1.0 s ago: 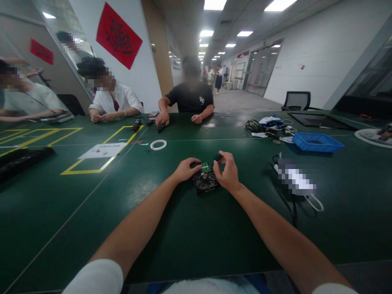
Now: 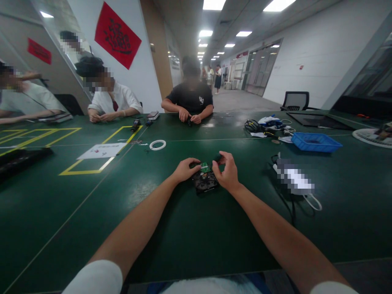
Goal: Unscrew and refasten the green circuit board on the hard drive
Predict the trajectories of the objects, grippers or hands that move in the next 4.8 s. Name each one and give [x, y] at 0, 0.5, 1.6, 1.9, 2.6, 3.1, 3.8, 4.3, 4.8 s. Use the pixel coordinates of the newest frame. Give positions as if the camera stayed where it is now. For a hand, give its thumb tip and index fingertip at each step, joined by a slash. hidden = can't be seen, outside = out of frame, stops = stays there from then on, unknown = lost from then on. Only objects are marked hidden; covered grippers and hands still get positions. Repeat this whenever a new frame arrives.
screwdriver with green and black handle: [216, 159] [218, 159] [219, 158] [217, 159] [217, 160] [212, 160] [218, 160] [226, 156] hidden
left hand: [200, 167]/[201, 162] [200, 166]/[201, 162] [201, 167]/[201, 162] [200, 166]/[201, 162] [201, 166]/[201, 162] [201, 167]/[201, 162] [201, 166]/[201, 162] [199, 163]/[200, 161] [179, 155]/[177, 151]
right hand: [215, 163]/[221, 152] [215, 162]/[223, 151] [217, 161]/[223, 151] [216, 161]/[221, 152] [214, 163]/[220, 153] [210, 165]/[212, 153] [213, 162]/[221, 151] [223, 157]/[229, 144] [193, 181]/[209, 166]

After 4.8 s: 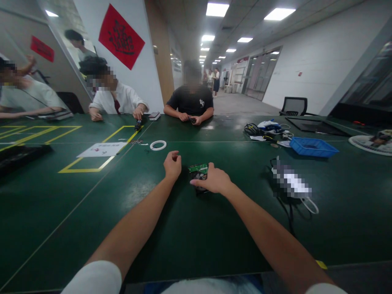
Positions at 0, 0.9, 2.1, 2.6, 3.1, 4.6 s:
black hard drive: [198, 180] [204, 165] [128, 160] [129, 161] [129, 162] [204, 190]
green circuit board: [198, 168] [205, 156] [135, 155] [144, 157] [154, 159] [157, 156]
screwdriver with green and black handle: hidden hidden [229, 181] [229, 182] [229, 183] [220, 172]
left hand: [179, 156]/[178, 152] [200, 159]/[211, 161] [126, 147]/[134, 153] unknown
right hand: [193, 182]/[209, 168] [201, 166]/[217, 157] [220, 170]/[220, 168] [221, 170]/[221, 168] [220, 170]/[220, 169] [211, 169]/[212, 175]

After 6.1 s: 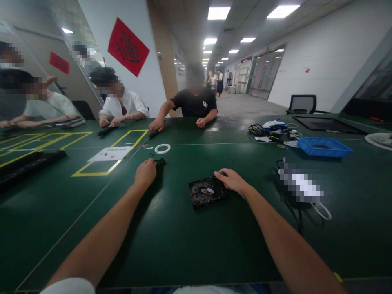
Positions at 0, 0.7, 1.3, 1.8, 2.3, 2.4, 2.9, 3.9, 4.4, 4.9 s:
black hard drive: [208, 192] [208, 193] [209, 193] [204, 188] [203, 188] [203, 188] [203, 185] [203, 178] stops
green circuit board: [160, 163] [183, 163] [193, 164] [191, 158] [220, 165] [221, 166] [218, 168] [210, 177] stops
screwdriver with green and black handle: [224, 175] [224, 176] [228, 188] [222, 186] [234, 176] [235, 176] [234, 177] [227, 179] stops
left hand: [155, 163]/[155, 164] [182, 162]/[181, 163] [188, 161]/[189, 163] [187, 157]/[186, 158] [214, 167]/[211, 168] [207, 166]/[207, 166] [201, 200]/[197, 170] [200, 183]/[199, 178] [222, 198]/[223, 187] [218, 197]/[219, 186]
right hand: [214, 173]/[217, 177] [215, 173]/[218, 177] [228, 206]/[217, 178] [219, 202]/[216, 175] [221, 169]/[225, 169] [223, 168]/[227, 168] [223, 170]/[226, 168] [214, 178]/[217, 173] stops

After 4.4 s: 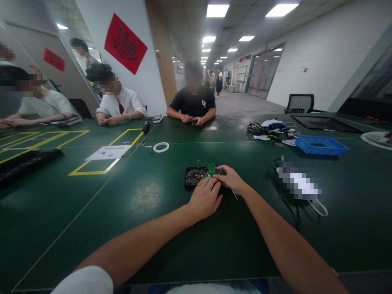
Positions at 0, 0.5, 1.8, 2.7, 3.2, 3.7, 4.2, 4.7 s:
left hand: [221, 195]/[222, 185] [217, 195]/[218, 184] [217, 195]/[220, 185] [217, 197]/[220, 187] [200, 169]/[202, 166] [196, 163]/[198, 159] [199, 161]/[199, 160] [196, 158]/[197, 158]

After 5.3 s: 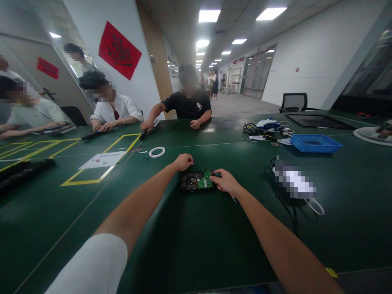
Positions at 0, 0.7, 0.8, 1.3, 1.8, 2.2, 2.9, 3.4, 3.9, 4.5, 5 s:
left hand: [191, 163]/[192, 163] [194, 164]/[194, 164] [192, 163]/[193, 163] [191, 163]/[192, 162] [192, 163]/[193, 163] [195, 163]/[194, 160] [195, 156]/[193, 159] [212, 168]/[211, 171] [211, 166]/[213, 170] [211, 169]/[213, 170] [212, 171]/[215, 172]

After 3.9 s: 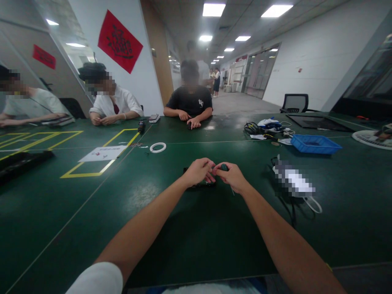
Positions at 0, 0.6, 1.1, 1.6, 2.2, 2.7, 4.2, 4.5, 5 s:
green circuit board: [208, 181] [208, 181] [208, 181] [208, 181] [208, 181] [208, 181] [212, 183] [214, 185] [214, 187]
left hand: [214, 163]/[215, 167] [214, 165]/[216, 167] [215, 167]/[217, 168] [214, 165]/[216, 167] [214, 165]/[213, 167] [215, 166]/[215, 168] [208, 195]/[212, 177] [210, 197]/[215, 179] [210, 199]/[215, 180]

